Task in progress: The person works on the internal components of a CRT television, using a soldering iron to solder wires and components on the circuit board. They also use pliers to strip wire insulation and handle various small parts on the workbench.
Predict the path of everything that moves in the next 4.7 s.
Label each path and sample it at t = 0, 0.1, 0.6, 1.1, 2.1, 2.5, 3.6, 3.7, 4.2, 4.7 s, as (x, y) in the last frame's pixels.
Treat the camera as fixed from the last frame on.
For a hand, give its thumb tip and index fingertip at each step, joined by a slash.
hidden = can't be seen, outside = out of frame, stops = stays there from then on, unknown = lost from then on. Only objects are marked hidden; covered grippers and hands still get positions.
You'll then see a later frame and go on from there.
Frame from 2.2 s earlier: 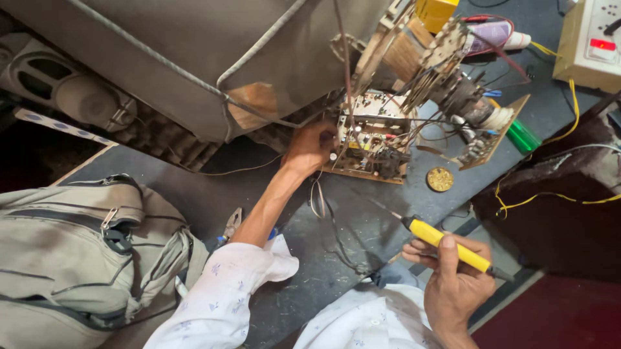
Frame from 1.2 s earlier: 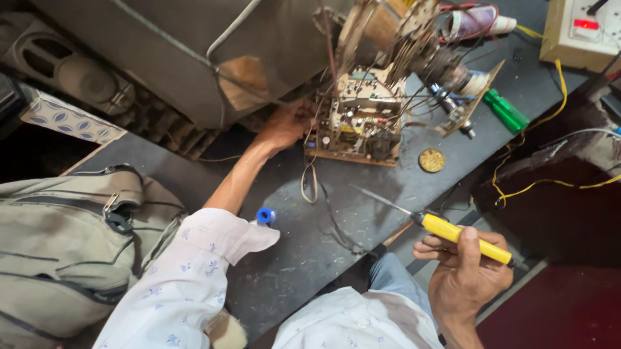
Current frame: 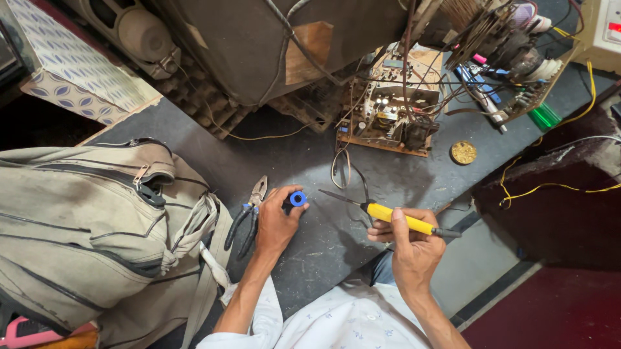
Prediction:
yellow soldering iron: (398, 218) (397, 218) (393, 218) (392, 217) (480, 241) (484, 228) (435, 166) (433, 164) (429, 156) (433, 149)
left hand: (307, 205)/(299, 187) (306, 206)/(299, 187) (306, 205)/(299, 187) (306, 205)/(299, 187) (325, 115)/(335, 100) (330, 113)/(334, 107) (347, 112)/(349, 108) stops
right hand: (399, 213)/(395, 214) (397, 212)/(394, 212) (394, 212)/(391, 213) (393, 212)/(390, 213) (488, 236)/(478, 232) (490, 223)/(481, 220) (442, 160)/(435, 162) (440, 157)/(433, 160) (436, 148)/(428, 153) (439, 140)/(428, 144)

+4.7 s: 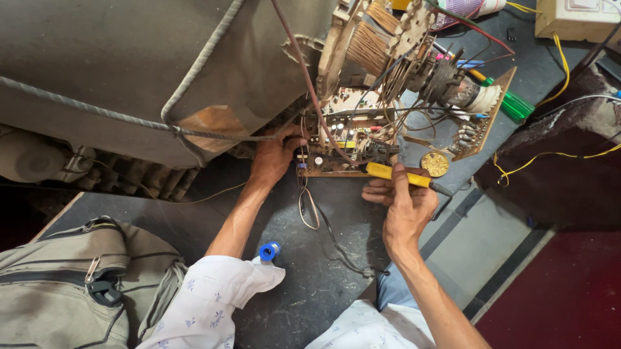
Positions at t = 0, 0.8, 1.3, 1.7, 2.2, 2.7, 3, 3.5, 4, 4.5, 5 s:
right hand: (400, 166)/(391, 169) (397, 161)/(387, 165) (396, 159)/(387, 164) (397, 157)/(391, 161) stops

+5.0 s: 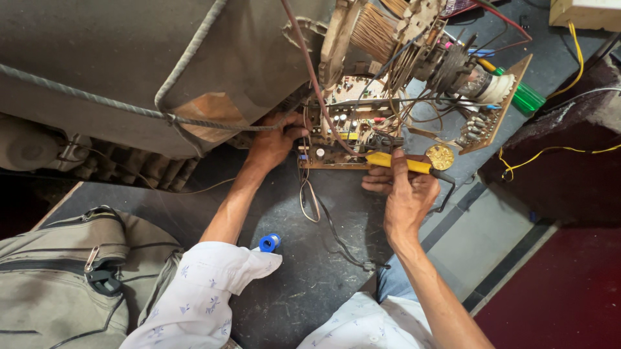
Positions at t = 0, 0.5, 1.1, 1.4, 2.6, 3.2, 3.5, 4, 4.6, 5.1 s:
yellow soldering iron: (397, 163) (397, 161) (396, 162) (398, 163) (397, 164) (397, 164) (399, 165) (406, 175) (428, 205) (443, 219)
right hand: (400, 152)/(388, 157) (400, 150)/(389, 157) (399, 151)/(390, 156) (400, 150)/(388, 157) (401, 152)/(388, 158) (400, 151)/(388, 158) (401, 153)/(386, 160) (410, 165)/(403, 169) (436, 198)/(431, 198) (453, 209)/(446, 207)

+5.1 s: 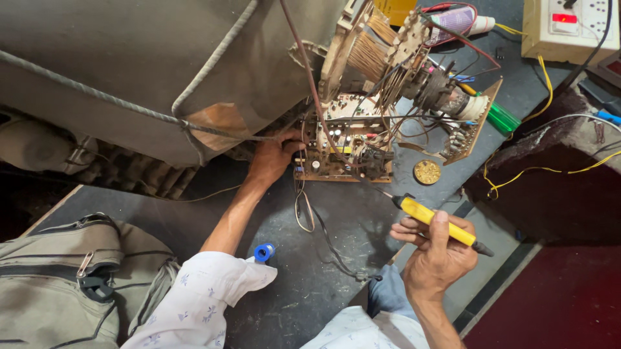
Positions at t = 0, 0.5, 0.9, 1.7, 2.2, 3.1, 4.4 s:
yellow soldering iron: (435, 221) (507, 259) outside outside outside outside outside
black power cord: (329, 244) (329, 244) (329, 244) (329, 244) (329, 244) (329, 244) (301, 264)
left hand: (302, 145)/(304, 141) (295, 147)/(294, 142) (277, 170)/(275, 162) unknown
right hand: (444, 214)/(437, 214) (553, 241)/(536, 236) outside outside outside (447, 93)/(444, 82) (387, 150)/(391, 112)

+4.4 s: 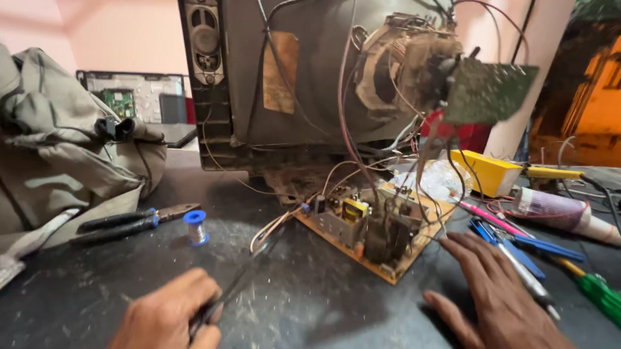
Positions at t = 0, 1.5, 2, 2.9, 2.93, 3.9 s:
television main circuit board: (374, 228) (374, 228) (374, 228) (352, 214) (351, 212) (340, 216)
black power cord: (215, 305) outside outside outside stops
left hand: (206, 321)/(205, 309) (229, 255)/(218, 238) (239, 223)/(249, 190) (351, 218)/(309, 179) (356, 218)/(309, 174) (337, 227)/(317, 199)

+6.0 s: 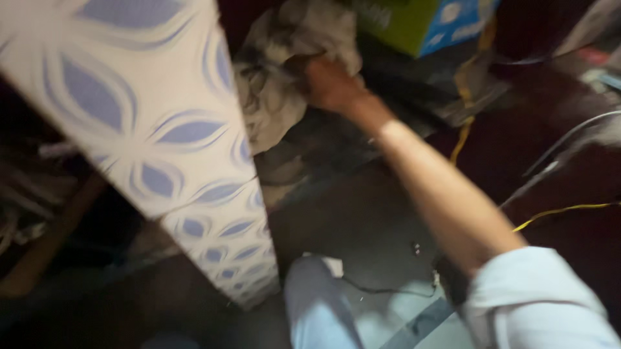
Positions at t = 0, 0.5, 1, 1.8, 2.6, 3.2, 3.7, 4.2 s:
right hand: (299, 84)/(291, 62) (351, 146)/(333, 139) (302, 42)/(291, 33) outside outside outside outside outside

